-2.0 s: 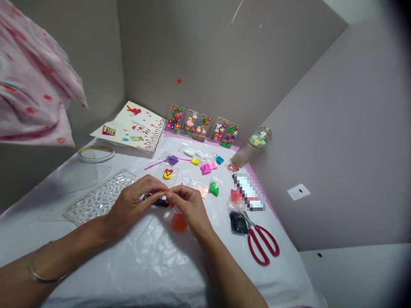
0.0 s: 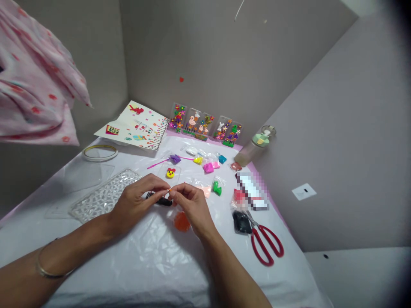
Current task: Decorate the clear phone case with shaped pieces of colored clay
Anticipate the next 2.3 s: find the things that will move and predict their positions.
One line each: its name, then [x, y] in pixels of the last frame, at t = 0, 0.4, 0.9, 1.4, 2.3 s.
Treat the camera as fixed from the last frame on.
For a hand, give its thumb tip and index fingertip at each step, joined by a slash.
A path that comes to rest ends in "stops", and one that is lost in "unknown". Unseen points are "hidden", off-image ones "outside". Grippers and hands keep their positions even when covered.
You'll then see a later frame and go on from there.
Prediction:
left hand: [166, 191]/[170, 192] [165, 191]/[170, 191] [167, 192]/[173, 182] [167, 192]/[171, 193] [168, 192]/[165, 192]

